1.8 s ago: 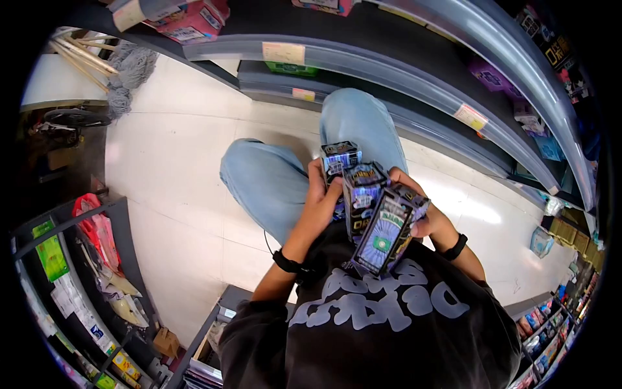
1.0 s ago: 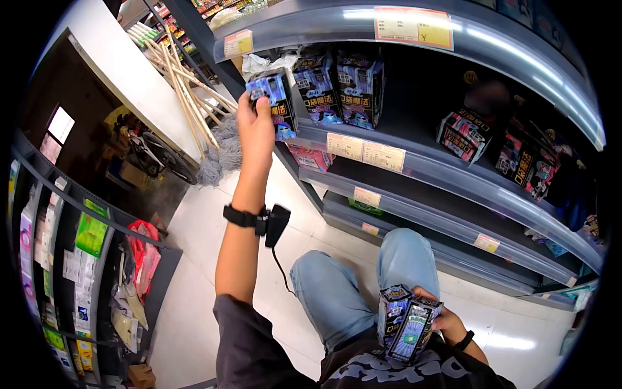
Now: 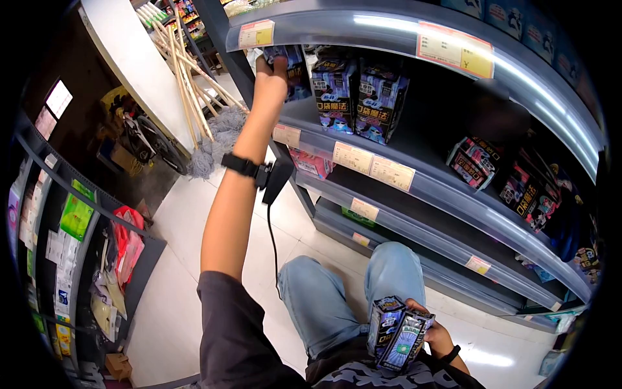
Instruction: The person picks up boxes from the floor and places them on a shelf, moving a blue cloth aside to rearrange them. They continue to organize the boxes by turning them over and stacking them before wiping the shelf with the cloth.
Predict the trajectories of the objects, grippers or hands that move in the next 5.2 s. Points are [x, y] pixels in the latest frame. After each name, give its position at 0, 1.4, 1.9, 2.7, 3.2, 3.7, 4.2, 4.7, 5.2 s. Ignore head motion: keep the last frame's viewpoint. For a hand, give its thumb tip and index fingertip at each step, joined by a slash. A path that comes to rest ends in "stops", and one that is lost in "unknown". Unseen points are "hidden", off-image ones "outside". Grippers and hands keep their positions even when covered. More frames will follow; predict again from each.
pair of blue and black boxes: [398, 334] [416, 328] [421, 317] [361, 259] [369, 271] [382, 274] [263, 116] [285, 87] [294, 84]
left hand: [282, 53]/[280, 50] [321, 63]/[326, 52] [281, 101]/[295, 93] [369, 304]/[339, 229] [382, 304]/[350, 242] [394, 300]/[363, 246] [282, 144]/[237, 98] [304, 107]/[243, 65] [308, 93]/[263, 61]
right hand: [426, 336]/[404, 308] [440, 330]/[430, 309] [447, 324]/[433, 293] [365, 294]/[365, 250] [371, 290]/[375, 251] [389, 291]/[394, 238] [457, 267]/[455, 231] [364, 121]/[365, 68] [333, 85]/[334, 52]

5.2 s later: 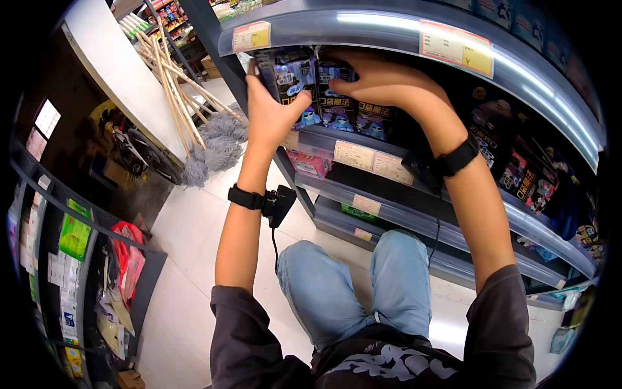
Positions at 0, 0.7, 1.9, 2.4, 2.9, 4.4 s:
pair of blue and black boxes: [291, 86] [300, 65] [310, 52] [309, 55] hidden hidden
pink and black box: [483, 144] [483, 144] [483, 144] [483, 144] [483, 144] [341, 199]
pink and black box: [529, 182] [529, 182] [529, 182] [529, 182] [529, 182] [462, 218]
left hand: [306, 93]/[256, 64] [285, 44]/[292, 41] [321, 68]/[305, 47] [320, 74]/[316, 50] [275, 90]/[275, 80] [367, 228]/[308, 188]
right hand: [332, 84]/[329, 51] [338, 87]/[328, 54] [337, 87]/[323, 52] [332, 86]/[324, 49] [457, 220]/[461, 190] [469, 242]/[462, 217]

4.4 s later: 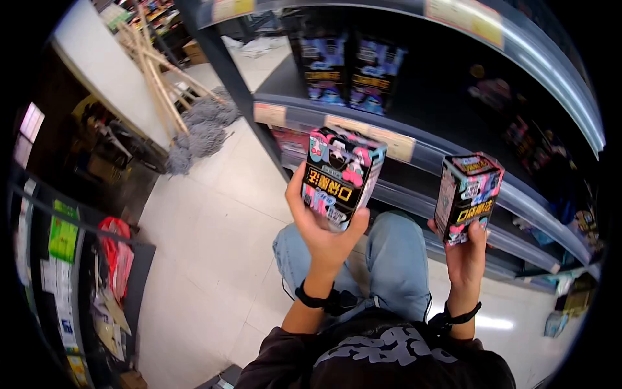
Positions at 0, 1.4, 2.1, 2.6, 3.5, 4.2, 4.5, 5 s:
pink and black box: [341, 177] [254, 70] [290, 50] [291, 51] [292, 48] hidden hidden hidden
pink and black box: [467, 197] [426, 203] [457, 227] [452, 192] [262, 84] [276, 66] [285, 59] [292, 75]
pink and black box: [530, 144] [530, 144] [530, 144] [530, 144] [530, 144] [530, 137] [529, 129] [516, 132]
left hand: [370, 208]/[303, 165] [261, 77]/[230, 44] [286, 45]/[282, 29] [287, 49]/[274, 32] [255, 96]/[239, 79] [294, 76]/[254, 50] [296, 82]/[266, 55] [345, 214]/[309, 176]
right hand: [477, 223]/[465, 196] [442, 236]/[406, 186] [470, 261]/[428, 208] [469, 220]/[445, 184] [427, 200]/[436, 151] [517, 123]/[526, 96] [517, 134]/[525, 101] [516, 158]/[540, 111]

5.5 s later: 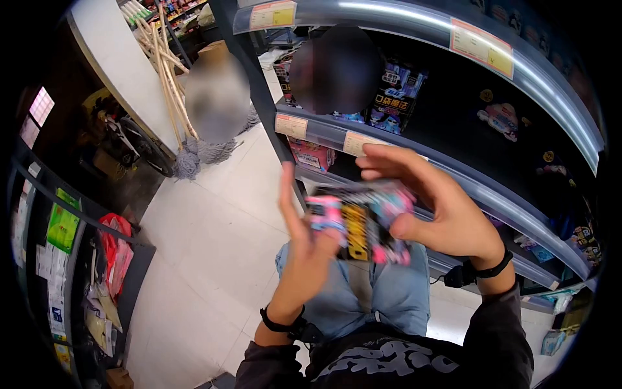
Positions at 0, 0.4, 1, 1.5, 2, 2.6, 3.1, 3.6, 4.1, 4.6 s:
pink and black box: [361, 224] [281, 73] [284, 57] [293, 49] [294, 49] [294, 49] [294, 49] hidden hidden hidden
blue cloth: [562, 224] [562, 224] [562, 224] [562, 224] [567, 192] [518, 164] [488, 203] [471, 244] [478, 231] [479, 233]
left hand: [334, 219]/[291, 165] [270, 68]/[270, 65] [316, 67]/[274, 57] [315, 55]/[281, 45] [337, 230]/[337, 228] [355, 255]/[355, 250] [351, 254]/[348, 250] [351, 250]/[347, 243] [353, 221]/[354, 214] [382, 207]/[395, 206]
right hand: [388, 237]/[377, 145] [424, 223]/[407, 182] [472, 235]/[466, 202] [562, 199]/[573, 183] [555, 201]/[569, 182] [497, 163]/[508, 142] [517, 166]/[538, 151] [494, 266]/[509, 255] [477, 242]/[493, 233] [456, 241]/[482, 224]

